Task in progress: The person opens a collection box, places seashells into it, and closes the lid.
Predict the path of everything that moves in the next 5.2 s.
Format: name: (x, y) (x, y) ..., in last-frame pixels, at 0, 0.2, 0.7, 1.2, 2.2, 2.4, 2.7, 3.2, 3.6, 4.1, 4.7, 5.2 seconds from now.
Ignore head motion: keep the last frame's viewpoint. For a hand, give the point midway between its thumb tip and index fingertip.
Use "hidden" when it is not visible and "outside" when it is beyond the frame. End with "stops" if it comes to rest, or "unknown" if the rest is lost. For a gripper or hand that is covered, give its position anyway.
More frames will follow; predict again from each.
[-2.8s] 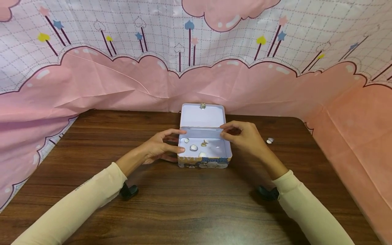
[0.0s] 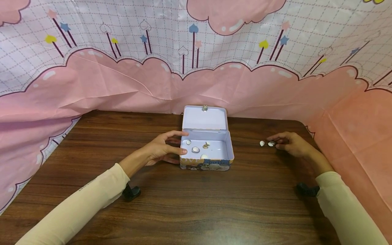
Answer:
small white seashell: (273, 142) (273, 142) (274, 142) (275, 139) (247, 133) (244, 132) (239, 131) (231, 130) (226, 129) (218, 130) (212, 134) (224, 151)
right hand: (273, 142) (273, 143) (274, 142) (275, 137) (248, 133) (244, 132) (239, 131) (232, 131) (226, 130) (219, 131) (213, 133) (215, 134)

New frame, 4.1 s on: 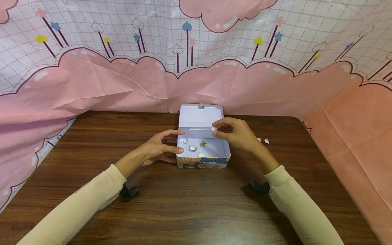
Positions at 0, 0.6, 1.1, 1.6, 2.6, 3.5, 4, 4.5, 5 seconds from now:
small white seashell: (214, 129) (208, 133) (220, 149) stops
right hand: (215, 129) (209, 132) (211, 132) (217, 132) (235, 134) (261, 135) (266, 140) stops

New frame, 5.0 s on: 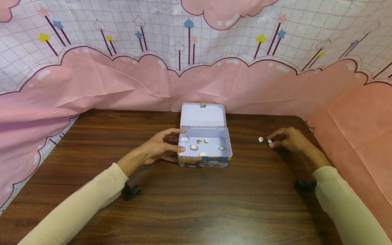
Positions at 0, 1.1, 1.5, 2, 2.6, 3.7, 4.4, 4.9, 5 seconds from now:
small oval white seashell: (269, 141) (270, 141) (268, 138) (262, 132) (247, 131) (223, 126) (202, 144) stops
right hand: (269, 141) (269, 142) (268, 137) (262, 132) (248, 131) (225, 129) (214, 130) (218, 131) (220, 131)

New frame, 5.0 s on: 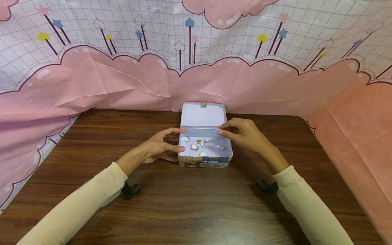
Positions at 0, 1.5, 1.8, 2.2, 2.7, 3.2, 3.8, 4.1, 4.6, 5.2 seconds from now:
small round white seashell: (262, 139) (262, 139) (262, 139) (262, 139) (261, 140) (258, 138) (249, 134) (243, 132) (233, 129) (220, 129)
right hand: (221, 131) (257, 132) (260, 137) (262, 139) (262, 140) (259, 138) (249, 134) (244, 133) (234, 131) (222, 131)

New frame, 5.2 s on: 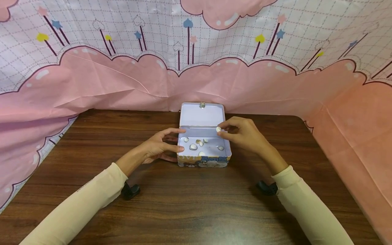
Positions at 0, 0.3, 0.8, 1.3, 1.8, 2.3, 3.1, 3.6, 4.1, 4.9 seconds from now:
small round white seashell: (219, 129) (215, 131) (218, 151) stops
right hand: (220, 131) (216, 132) (217, 133) (223, 132) (232, 131) (236, 132) (232, 124) (231, 114) (229, 109) (230, 103)

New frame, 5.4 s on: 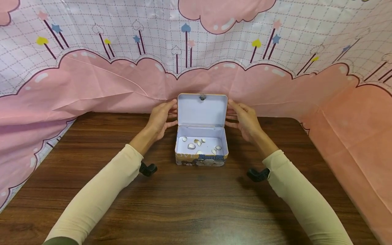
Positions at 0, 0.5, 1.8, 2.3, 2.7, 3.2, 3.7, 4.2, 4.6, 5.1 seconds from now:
left hand: (180, 103) (177, 105) (185, 118) (186, 124) (185, 124) (185, 126) (185, 132) (185, 135) (185, 135) (185, 131)
right hand: (229, 104) (231, 108) (229, 120) (229, 125) (225, 139) (209, 142) (207, 148) (206, 152) (207, 155) (211, 144)

